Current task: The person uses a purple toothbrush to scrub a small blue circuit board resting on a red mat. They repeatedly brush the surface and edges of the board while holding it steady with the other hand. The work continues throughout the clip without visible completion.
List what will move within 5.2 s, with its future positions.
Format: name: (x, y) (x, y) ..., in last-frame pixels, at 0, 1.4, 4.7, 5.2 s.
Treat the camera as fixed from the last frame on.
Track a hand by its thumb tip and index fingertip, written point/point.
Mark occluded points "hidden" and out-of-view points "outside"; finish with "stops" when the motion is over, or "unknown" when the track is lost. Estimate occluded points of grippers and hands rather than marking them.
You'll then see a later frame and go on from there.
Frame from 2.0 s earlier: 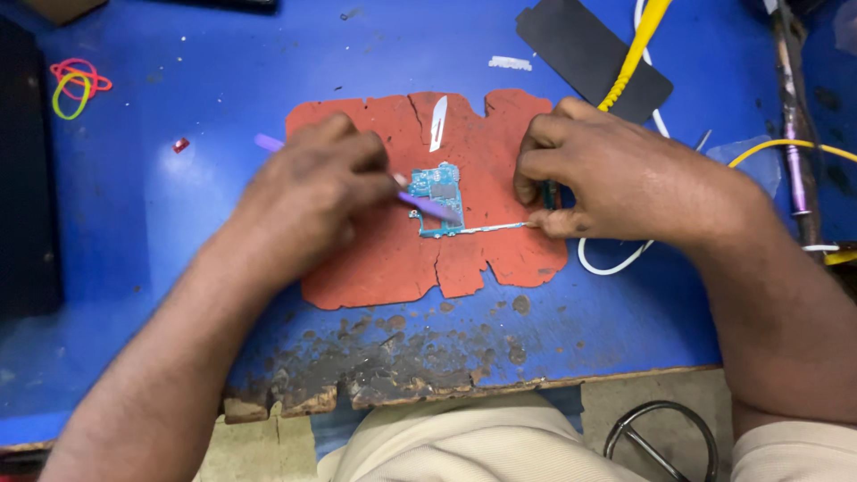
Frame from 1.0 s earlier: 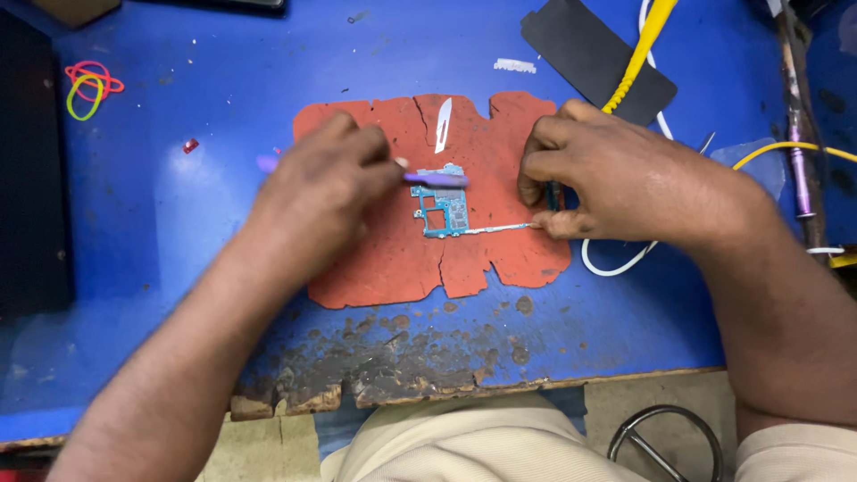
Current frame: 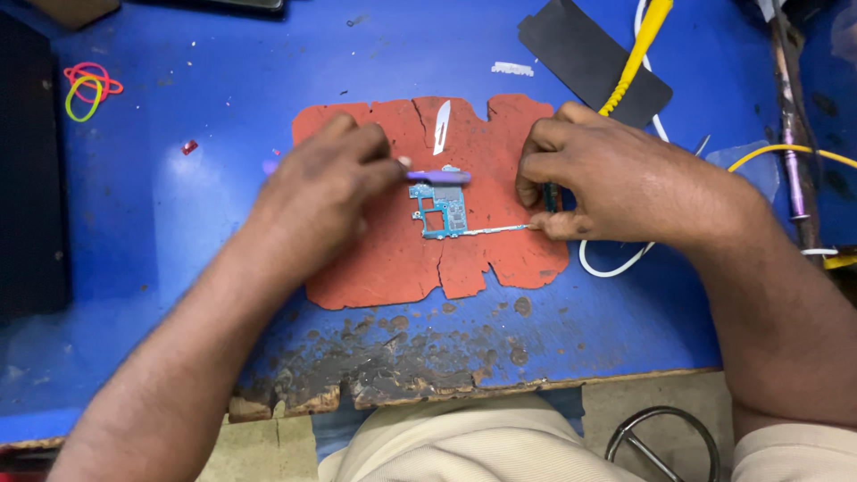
purple toothbrush: (371, 173) (375, 191) hidden (76, 74)
left hand: (359, 189)/(397, 167) (363, 221)/(407, 190) unknown

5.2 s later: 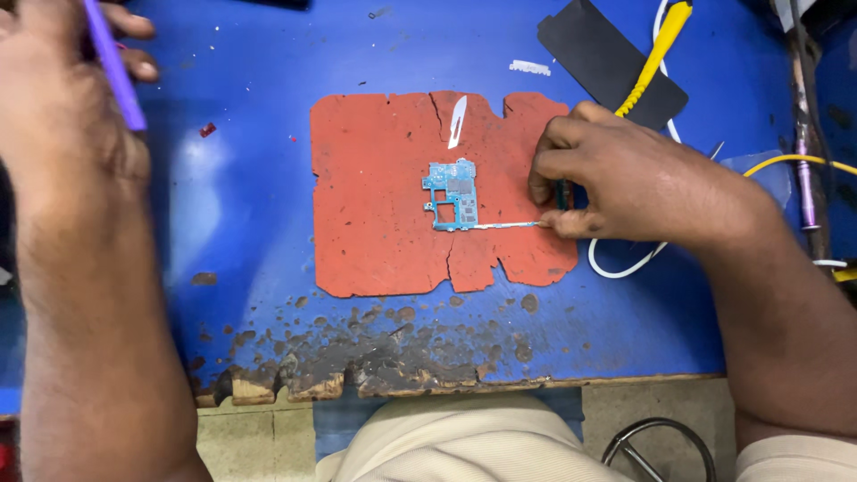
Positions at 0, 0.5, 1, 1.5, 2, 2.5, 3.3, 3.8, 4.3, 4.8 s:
purple toothbrush: (107, 48) (386, 164) (379, 159) (390, 161) (377, 150) (386, 149) (386, 162) (406, 178) (408, 182) (398, 177)
left hand: outside (363, 162)/(389, 148) (362, 165)/(385, 161) (376, 180)/(405, 171) (380, 178)/(406, 168) (380, 174)/(412, 164) (365, 178)/(399, 170) (374, 192)/(413, 176) (370, 189)/(414, 178) (383, 200)/(419, 192)

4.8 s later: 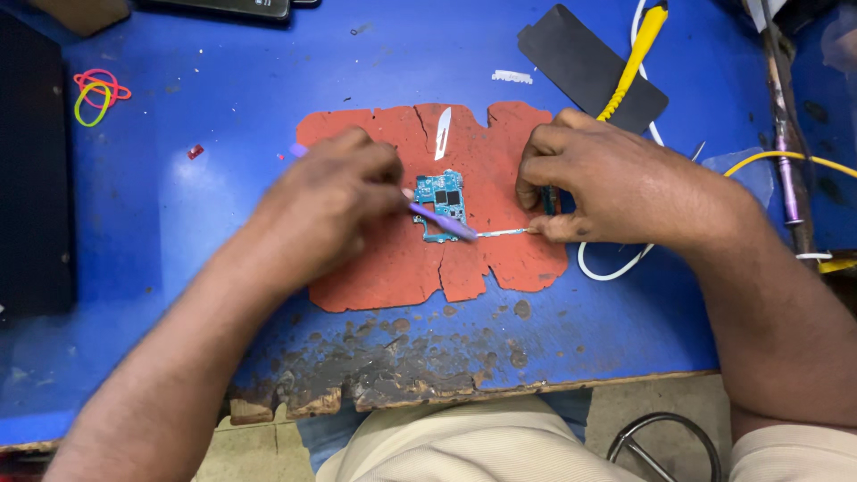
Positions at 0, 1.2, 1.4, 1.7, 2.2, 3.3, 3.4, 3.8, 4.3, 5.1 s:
purple toothbrush: (387, 195) (382, 187) (367, 168) (363, 173) (342, 160) (343, 166) (370, 182) (366, 185) (391, 201) (386, 201)
left hand: (373, 218)/(408, 209) (352, 192)/(392, 181) (344, 181)/(379, 169) (330, 181)/(370, 162) (344, 184)/(374, 167) (333, 188)/(366, 175) (333, 191)/(372, 178) (346, 200)/(385, 186) (358, 217)/(396, 200) (353, 217)/(396, 203)

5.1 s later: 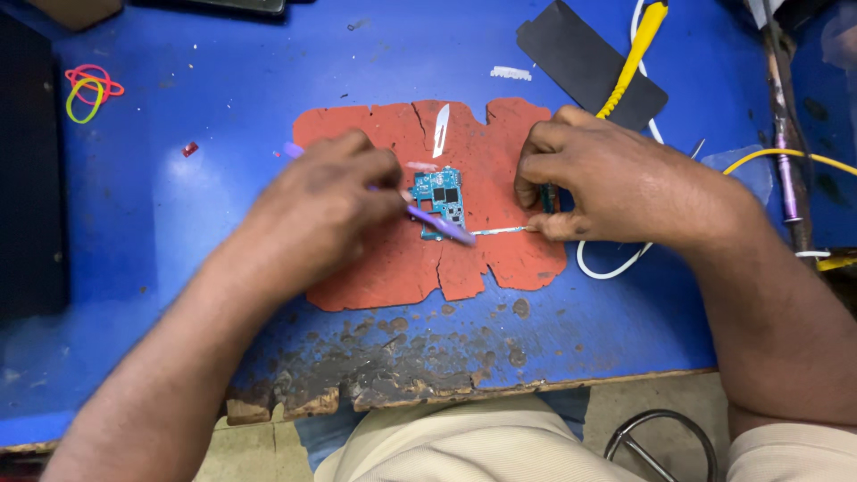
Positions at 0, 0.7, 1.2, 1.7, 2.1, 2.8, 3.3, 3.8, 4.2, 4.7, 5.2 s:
purple toothbrush: (383, 197) (369, 179) (362, 170) (341, 157) (366, 171) (335, 158) (353, 170) (370, 186) (372, 183) (390, 198) (362, 176)
left hand: (349, 214)/(392, 199) (337, 195)/(378, 179) (330, 186)/(371, 168) (332, 180)/(371, 165) (331, 185)/(372, 164) (328, 187)/(365, 165) (329, 190)/(366, 175) (338, 201)/(380, 183) (347, 211)/(389, 193) (356, 209)/(394, 196) (361, 206)/(396, 196)

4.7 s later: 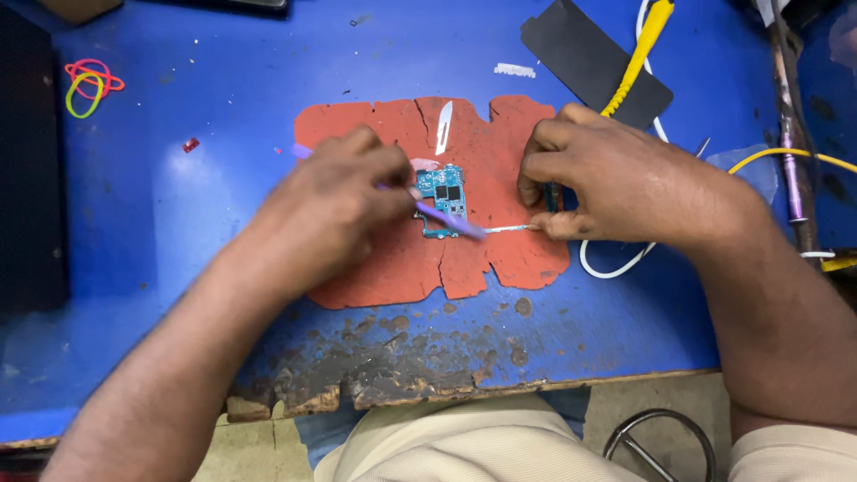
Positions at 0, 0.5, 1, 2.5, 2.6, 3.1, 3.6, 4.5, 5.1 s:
purple toothbrush: (392, 194) (365, 171) (367, 167) (334, 145) (338, 152) (358, 127) (495, 193) (532, 152) (522, 161)
left hand: (358, 204)/(397, 192) (363, 201)/(399, 192) (356, 196)/(397, 184) (322, 164)/(354, 153) (316, 163)/(349, 152) (318, 139)/(358, 117) (460, 220)/(429, 182) (405, 197)/(403, 123) (429, 236)/(417, 148)
right hand: (545, 230)/(533, 195) (538, 234)/(533, 195) (543, 231)/(533, 195) (539, 232)/(532, 195) (540, 231)/(535, 194) (536, 230)/(536, 193) (470, 246)/(460, 211) (549, 159)/(538, 140) (546, 175)/(534, 156)

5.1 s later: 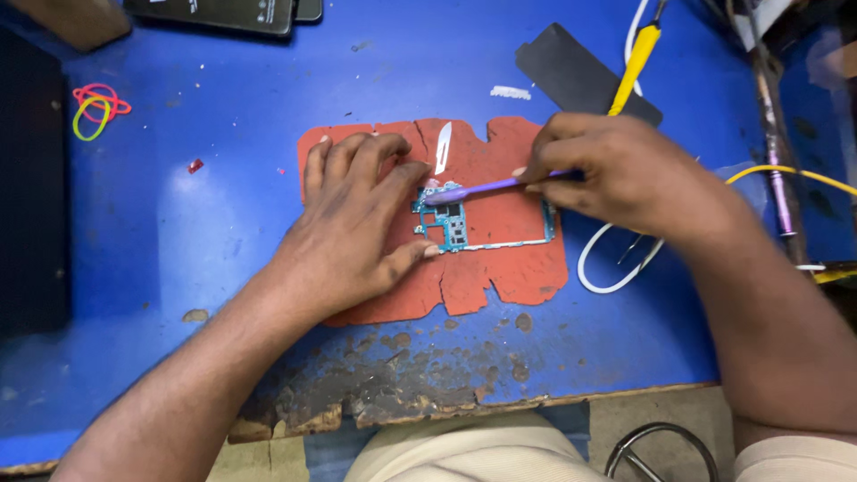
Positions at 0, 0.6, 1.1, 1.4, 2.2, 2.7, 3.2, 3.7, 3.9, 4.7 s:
purple toothbrush: (520, 182) (504, 191) (526, 184) (521, 192) (523, 175) (501, 192) (524, 179) (500, 195) (525, 178) (506, 191)
left hand: (431, 255)/(419, 171) (431, 256)/(421, 186) stops
right hand: (543, 195)/(531, 177) (546, 201)/(524, 188) (553, 197)/(524, 187) (545, 200)/(527, 190) (543, 188)/(524, 182) (544, 200)/(517, 190) (542, 194)/(516, 185) (543, 202)/(518, 191) (535, 193)/(518, 180) (545, 199)/(517, 189)

